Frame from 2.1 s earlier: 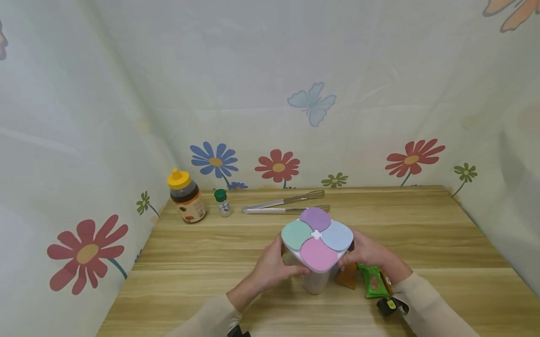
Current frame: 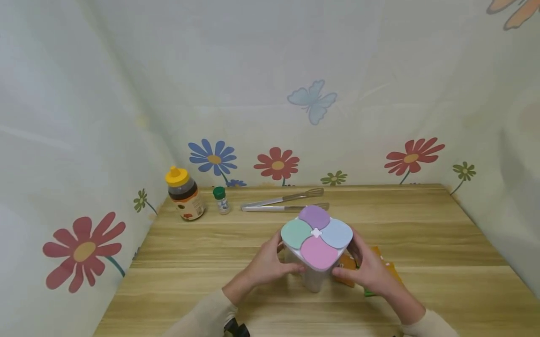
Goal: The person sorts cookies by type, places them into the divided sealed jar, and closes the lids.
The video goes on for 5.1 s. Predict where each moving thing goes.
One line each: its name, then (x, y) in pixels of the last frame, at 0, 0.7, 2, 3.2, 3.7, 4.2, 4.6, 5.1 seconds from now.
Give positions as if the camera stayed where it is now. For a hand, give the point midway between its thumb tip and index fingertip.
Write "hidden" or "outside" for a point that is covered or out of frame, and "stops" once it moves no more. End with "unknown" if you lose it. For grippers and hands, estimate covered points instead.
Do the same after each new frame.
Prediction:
right hand: (330, 241) (326, 245) (320, 246) (321, 243) stops

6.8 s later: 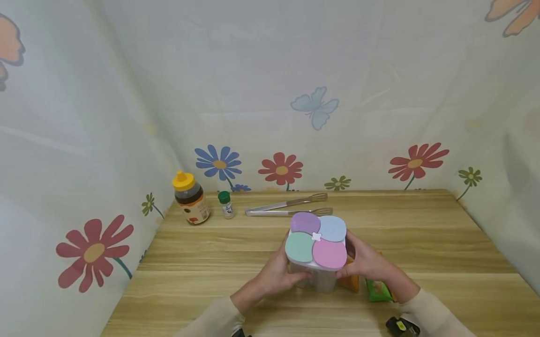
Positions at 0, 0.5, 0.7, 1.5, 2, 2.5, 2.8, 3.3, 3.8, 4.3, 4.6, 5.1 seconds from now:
left hand: (298, 247) (298, 247) (299, 248) (298, 248) (297, 249) (297, 249) (296, 253) (289, 253) (298, 250) (315, 258) (320, 258) (324, 258)
right hand: (325, 245) (325, 246) (325, 246) (325, 244) (324, 244) (324, 244) (326, 247) (329, 249) (332, 259) (335, 264) stops

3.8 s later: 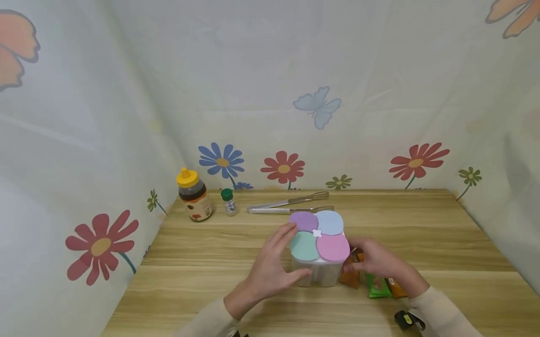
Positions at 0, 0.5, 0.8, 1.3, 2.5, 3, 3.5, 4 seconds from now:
left hand: (300, 247) (316, 254) (321, 254) stops

